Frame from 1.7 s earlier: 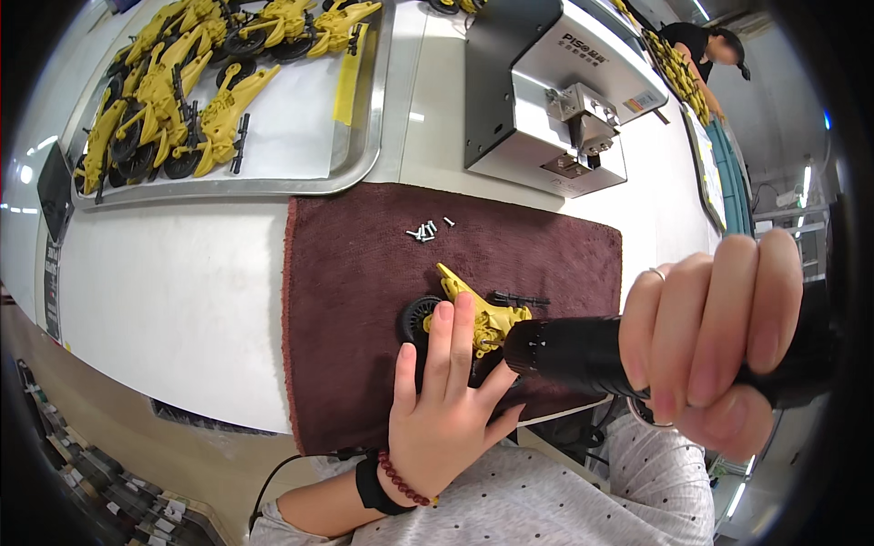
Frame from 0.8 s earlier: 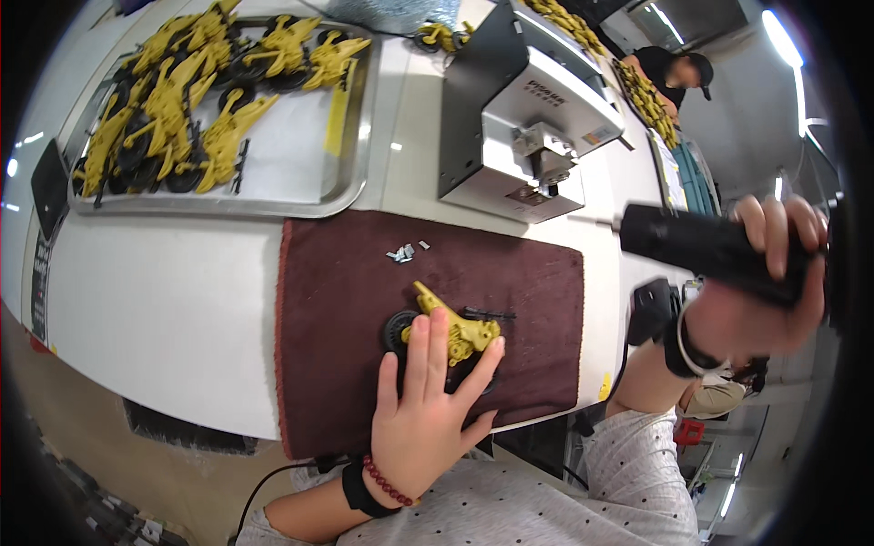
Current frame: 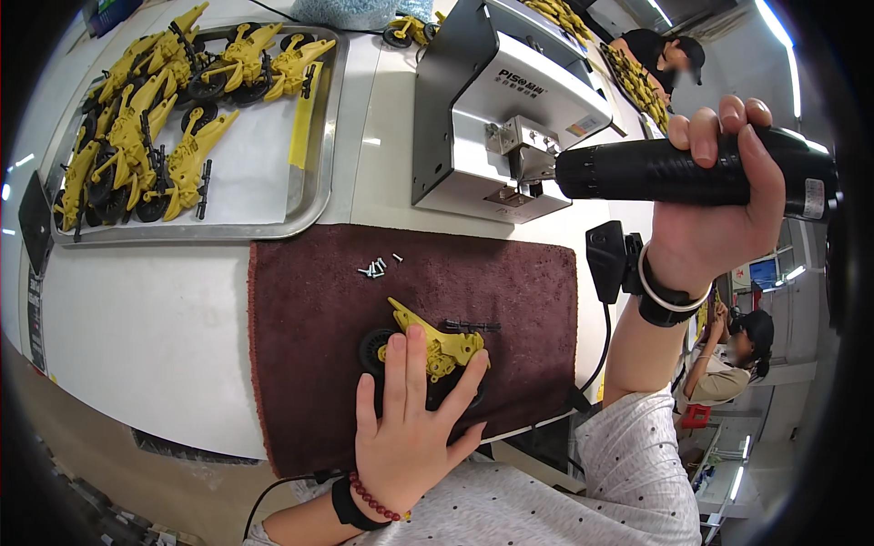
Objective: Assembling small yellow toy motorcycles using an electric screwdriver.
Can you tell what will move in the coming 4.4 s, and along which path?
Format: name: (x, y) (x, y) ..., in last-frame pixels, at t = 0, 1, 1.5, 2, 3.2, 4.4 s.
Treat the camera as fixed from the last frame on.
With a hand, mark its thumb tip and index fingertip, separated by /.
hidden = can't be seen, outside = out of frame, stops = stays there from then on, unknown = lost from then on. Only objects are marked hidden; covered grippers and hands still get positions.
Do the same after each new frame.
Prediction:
black electric screwdriver: (690, 173) (663, 301) (573, 342) (542, 363) (529, 400) (526, 355)
yellow toy motorcycle: (437, 352) (438, 351) (427, 336) (432, 333) (439, 332) (424, 319)
right hand: (759, 153)/(748, 103) (789, 310)/(798, 230) (694, 378)/(746, 259) (638, 433)/(730, 317) (587, 487)/(694, 428) (499, 422)/(568, 295)

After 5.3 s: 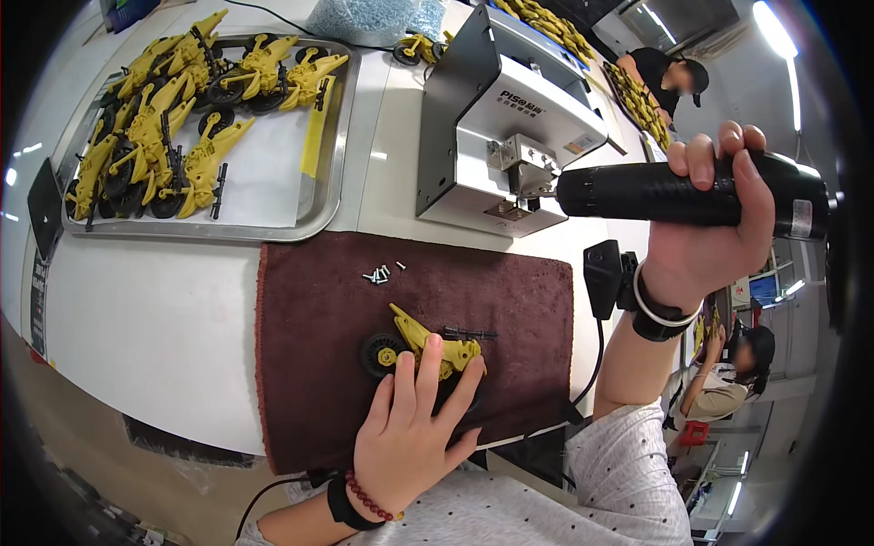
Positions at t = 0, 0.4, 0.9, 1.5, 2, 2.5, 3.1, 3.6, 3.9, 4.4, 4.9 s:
black electric screwdriver: (690, 192) (689, 195) (681, 172) (633, 300) (569, 278) (558, 286) (532, 244) (573, 193) (663, 278) (702, 351) (697, 377)
yellow toy motorcycle: (430, 345) (437, 352) (436, 352) (432, 352) (427, 351) (431, 351) (435, 350) (428, 348) (421, 351) (444, 367) (428, 364)
right hand: (750, 172)/(743, 123) (755, 181)/(749, 124) (731, 139)/(716, 86) (750, 308)/(765, 221) (643, 290)/(659, 184) (638, 307)/(660, 190) (544, 281)/(576, 177) (536, 196)/(519, 144) (705, 262)/(684, 139) (721, 348)/(727, 295) (713, 385)/(725, 339)

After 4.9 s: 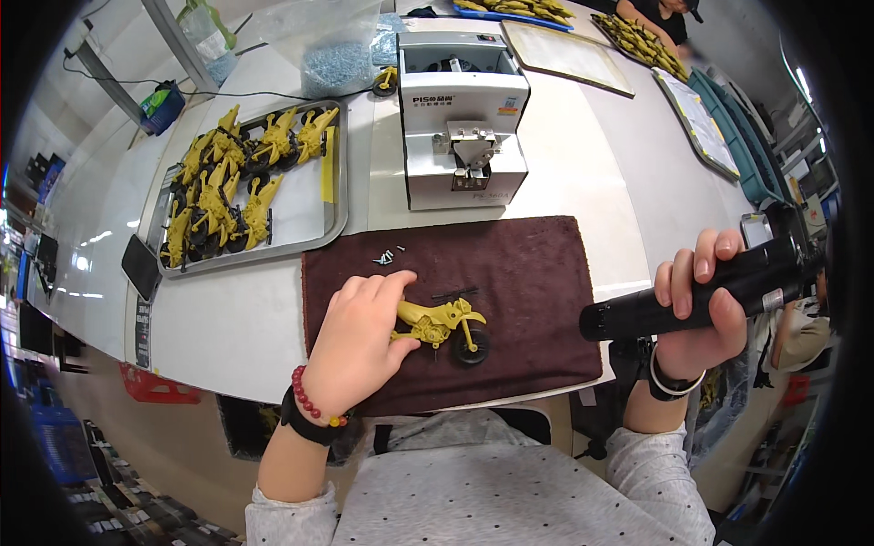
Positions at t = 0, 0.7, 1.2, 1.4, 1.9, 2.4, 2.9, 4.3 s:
black electric screwdriver: (696, 293) (680, 295) (668, 296) (675, 309) (693, 310) (692, 307) (696, 301) hidden
yellow toy motorcycle: (434, 322) (284, 455) hidden hidden hidden hidden hidden hidden
yellow toy motorcycle: (214, 201) (214, 201) (214, 201) (214, 201) (187, 181) (371, 283) (428, 304) (447, 322)
left hand: (409, 343)/(410, 279) (268, 470)/(260, 450) (185, 377)/(177, 357) (210, 245)/(190, 214) (161, 188)/(180, 174) (409, 324)/(368, 280) (422, 324)/(434, 277) (496, 395)/(462, 328)
right hand: (721, 301)/(722, 240) (714, 294)/(715, 241) (710, 290)/(712, 248) (705, 312)/(709, 265) (713, 308)/(719, 271) (718, 317)/(724, 267) (721, 312)/(730, 260) unknown

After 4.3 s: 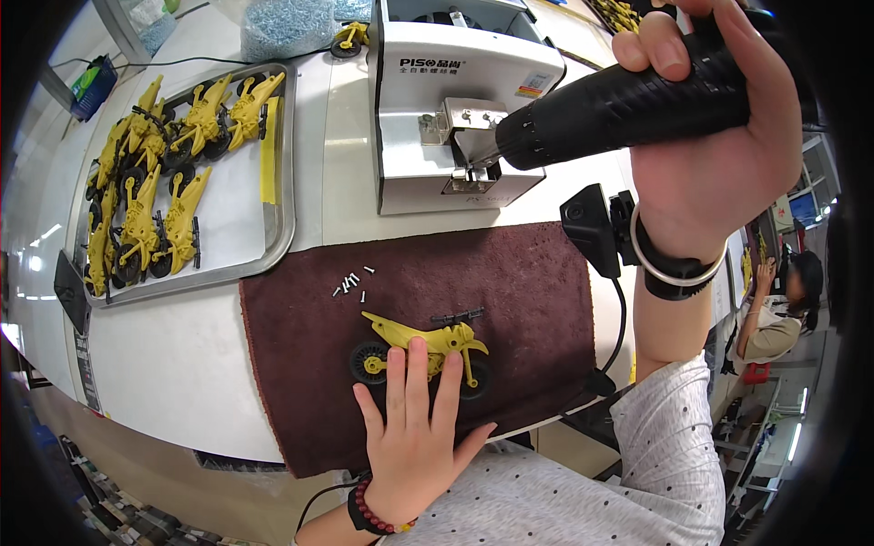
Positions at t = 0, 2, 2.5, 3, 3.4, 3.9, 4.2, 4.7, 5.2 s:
black electric screwdriver: hidden hidden (682, 223) (626, 320) (625, 389) (610, 402) (590, 422) (583, 430) (719, 281)
left hand: (485, 426)/(447, 359) (482, 422)/(447, 356) (483, 419)/(451, 355) (485, 418)/(455, 356) (469, 407)/(470, 363) (462, 401)/(474, 364) stops

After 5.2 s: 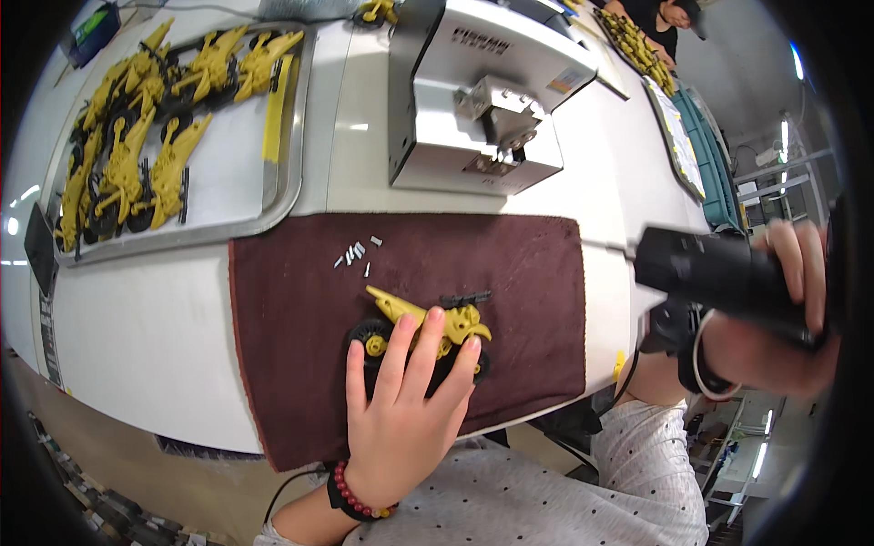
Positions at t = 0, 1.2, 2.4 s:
black electric screwdriver: (724, 277) (677, 82) (692, 140)

